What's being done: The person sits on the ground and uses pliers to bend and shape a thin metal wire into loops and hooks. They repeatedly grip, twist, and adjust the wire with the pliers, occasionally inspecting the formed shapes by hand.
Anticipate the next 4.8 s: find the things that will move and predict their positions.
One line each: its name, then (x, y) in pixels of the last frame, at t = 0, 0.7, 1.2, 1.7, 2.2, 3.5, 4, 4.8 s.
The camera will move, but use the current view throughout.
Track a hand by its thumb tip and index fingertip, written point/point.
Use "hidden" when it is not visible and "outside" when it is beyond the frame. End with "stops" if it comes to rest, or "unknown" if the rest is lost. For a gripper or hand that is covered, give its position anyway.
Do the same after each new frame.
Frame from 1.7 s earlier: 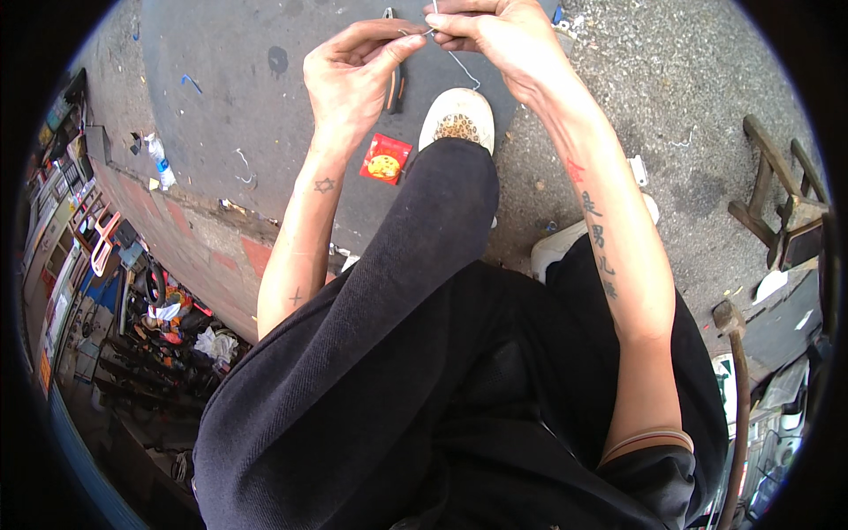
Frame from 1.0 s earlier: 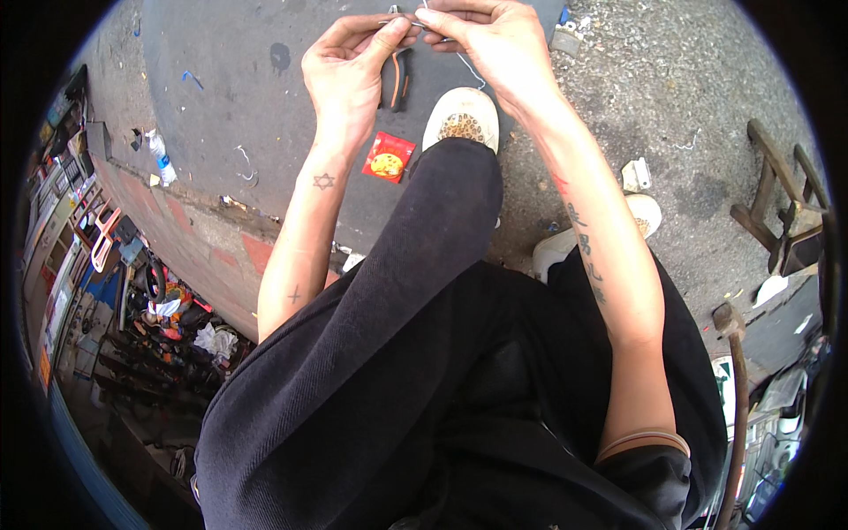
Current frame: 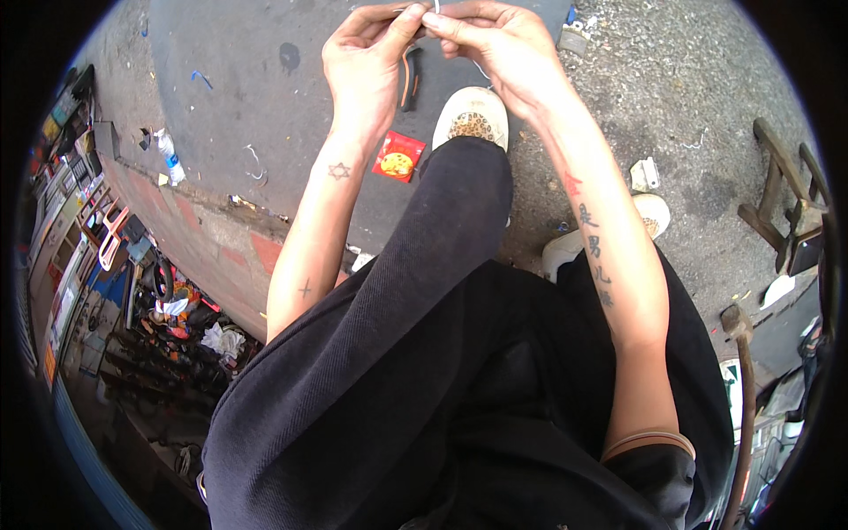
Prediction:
small looped metal wire: (432, 11) (438, 24) (438, 32) (427, 45) (437, 18) (444, 13) (438, 12) (448, 15)
left hand: (400, 26)/(397, 18) (404, 35)/(405, 34) (409, 47)/(410, 43) (373, 29)/(374, 11) (421, 30)/(415, 21) (423, 29)/(416, 23) (420, 24)/(409, 22) (422, 30)/(419, 30)
right hand: (419, 31)/(418, 30) (429, 42)/(425, 47) (423, 52)/(422, 57) (428, 65)/(430, 66) (436, 31)/(430, 25) (449, 19)/(448, 14) (446, 19)/(437, 16) (443, 23)/(443, 20)

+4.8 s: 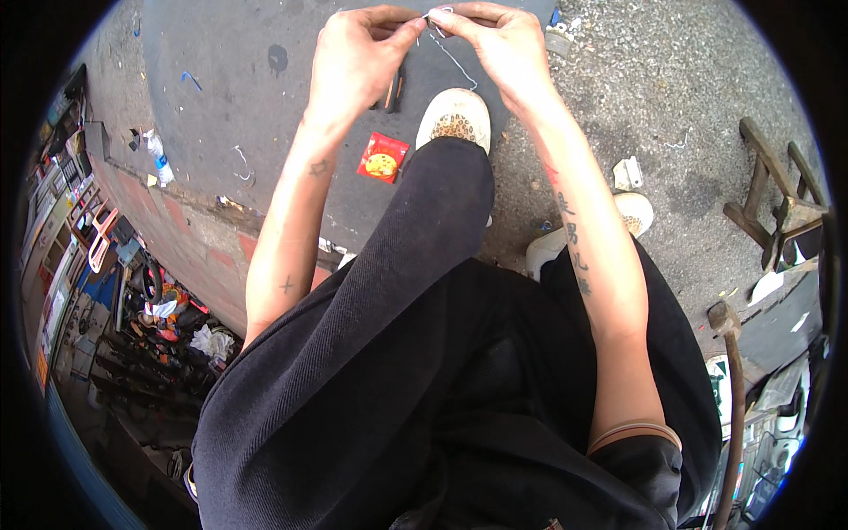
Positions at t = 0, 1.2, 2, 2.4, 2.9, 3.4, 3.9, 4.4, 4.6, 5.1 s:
small looped metal wire: (432, 19) (422, 14) (428, 18) (426, 14) (424, 11) (417, 10) (421, 13) (421, 33) (455, 19) (479, 15)
left hand: (406, 33)/(403, 33) (394, 26)/(408, 20) (398, 37)/(397, 25) (403, 33)/(398, 22) (399, 18)/(393, 14) (389, 14)/outside (390, 19)/(386, 7) (397, 43)/(396, 37) (376, 34)/(343, 25) (379, 83)/(372, 70)
right hand: (427, 26)/(428, 23) (431, 14)/(417, 14) (437, 22)/(422, 24) (433, 17)/(421, 18) (432, 8)/(424, 8) (426, 6)/(421, 1) (416, 12)/(420, 2) (420, 43)/(416, 34) (449, 26)/(448, 16) (479, 21)/(478, 15)

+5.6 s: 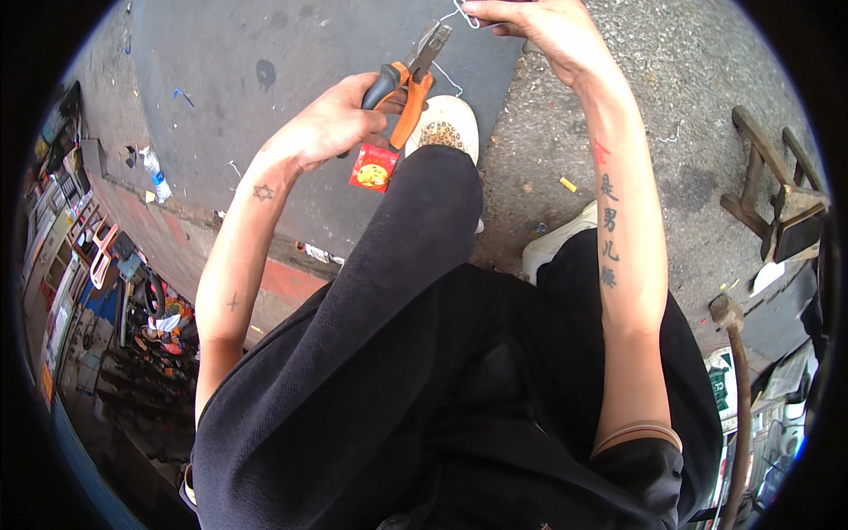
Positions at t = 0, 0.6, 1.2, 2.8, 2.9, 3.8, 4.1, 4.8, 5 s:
orange and black pliers: (408, 81) (411, 77) (412, 76) (363, 98) (363, 100) (370, 108) (374, 110) (378, 120) (376, 122)
small looped metal wire: (462, 13) (460, 21) (461, 25) (426, 20) (427, 22) (444, 38) (446, 31) (455, 48) (456, 47)
left hand: (378, 125)/(407, 86) (372, 121)/(386, 91) (378, 114)/(390, 91) (374, 124)/(385, 134) (374, 128)/(387, 132) (382, 139)/(380, 129) (371, 123)/(397, 134) (371, 140)/(401, 148) (370, 141)/(395, 145)
right hand: (462, 17)/(458, 13) (452, 22)/(448, 19) (455, 26)/(452, 23) (420, 35)/(411, 25) (423, 34)/(415, 28) (428, 26)/(435, 41) (413, 21)/(420, 34) (431, 33)/(440, 37) (430, 35)/(438, 37)

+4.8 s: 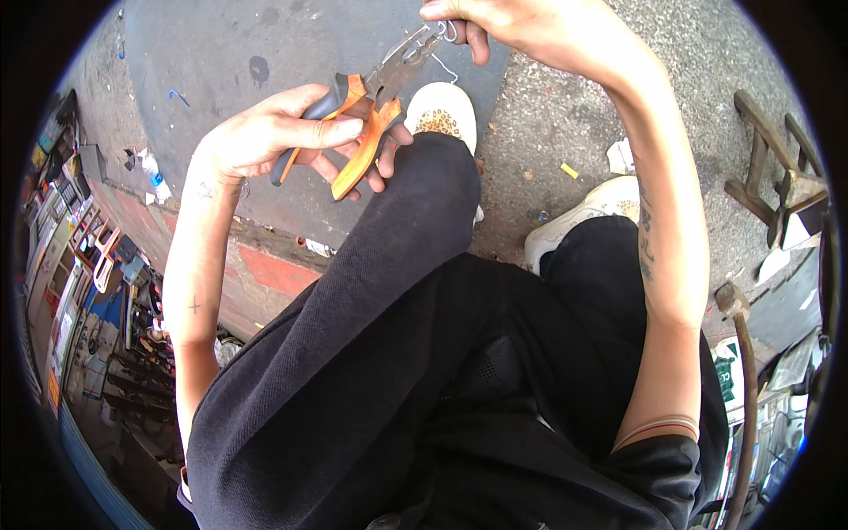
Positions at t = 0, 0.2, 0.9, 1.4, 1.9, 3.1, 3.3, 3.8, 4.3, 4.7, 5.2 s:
orange and black pliers: (364, 103) (363, 106) (362, 111) (364, 108) (374, 106) (306, 128) (310, 124) (305, 124) (362, 110) (365, 113) (359, 120)
small looped metal wire: (444, 29) (445, 28) (442, 33) (449, 31) (462, 34) (400, 8) (423, 21) outside outside (450, 7) (455, 20)
left hand: (360, 126)/(394, 135) (359, 127)/(388, 133) (347, 130)/(396, 146) (352, 128)/(394, 143) (369, 121)/(388, 140) (245, 152)/(289, 214) (250, 147)/(297, 177) (276, 190)/(392, 145) (338, 184)/(421, 99) (326, 167)/(428, 125) (326, 171)/(424, 137)
right hand: (418, 15)/(429, 20) (416, 16)/(427, 20) (404, 28)/(405, 20) (416, 30)/(421, 23) (432, 20)/(432, 23) (389, 16)/(375, 4) (396, 20)/(381, 9) outside outside outside (420, 12)/(402, 9)

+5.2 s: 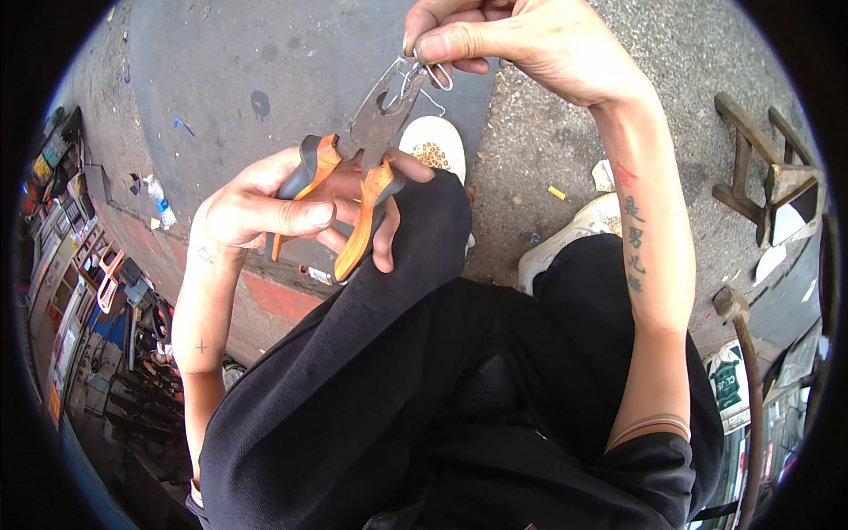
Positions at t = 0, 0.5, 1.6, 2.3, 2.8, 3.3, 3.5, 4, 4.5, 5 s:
orange and black pliers: (350, 164) (344, 157) (313, 163) (336, 129) (333, 104) (336, 139) (335, 143) (324, 117) (327, 111) (330, 106)
small looped metal wire: (427, 70) (431, 77) (374, 36) (388, 58) (402, 41) (393, 44) (397, 50) (400, 33) (394, 40) (377, 46)
left hand: (322, 211)/(409, 175) (357, 204)/(373, 160) (294, 195)/(375, 170) (332, 160)/(325, 131) (308, 120)/(319, 76) (341, 157)/(358, 144) (344, 164)/(354, 158) (335, 125)/(339, 111) (339, 55)/(358, 47) (363, 59)/(364, 46)
right hand: (395, 67)/(382, 62) (394, 77)/(393, 84) (366, 61)/(354, 52) (375, 64)/(393, 62) (390, 42)/(396, 57) (388, 47)/(377, 43) (388, 55)/(383, 55) (406, 38)/(403, 34) (400, 46)/(397, 24) (382, 60)/(380, 43)

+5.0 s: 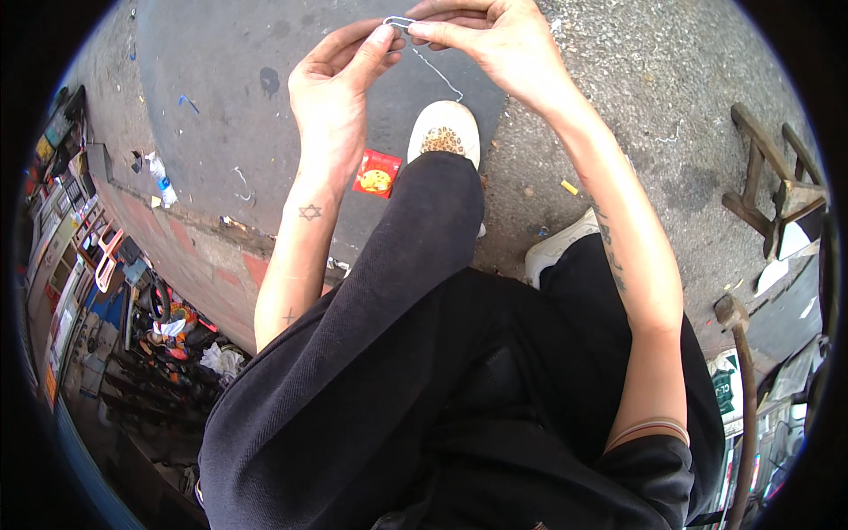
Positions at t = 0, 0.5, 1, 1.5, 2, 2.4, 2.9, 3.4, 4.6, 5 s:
orange and black pliers: (344, 84) (346, 80) (346, 80) (346, 80) (400, 75) (405, 70) (414, 80) (420, 68) (433, 57) (438, 61)
small looped metal wire: (400, 24) (418, 50) (412, 34) (444, 33) (443, 23) (446, 21) (461, 50) (470, 55) (461, 60) (460, 58)
left hand: (385, 35)/(385, 23) (406, 54)/(409, 47) (411, 40)/(405, 36) (368, 87)/(325, 71) (403, 104)/(372, 72) (410, 101)/(379, 64) (420, 98)/(399, 83) (423, 75)/(402, 63) (450, 66)/(422, 53) (453, 68)/(420, 61)
right hand: (405, 38)/(402, 21) (413, 47)/(416, 27) (417, 56)/(414, 50) (450, 44)/(449, 38) (441, 41)/(437, 25) (447, 43)/(437, 24) (470, 57)/(461, 43) (480, 63)/(481, 53) (468, 68)/(477, 57) (465, 69)/(476, 57)

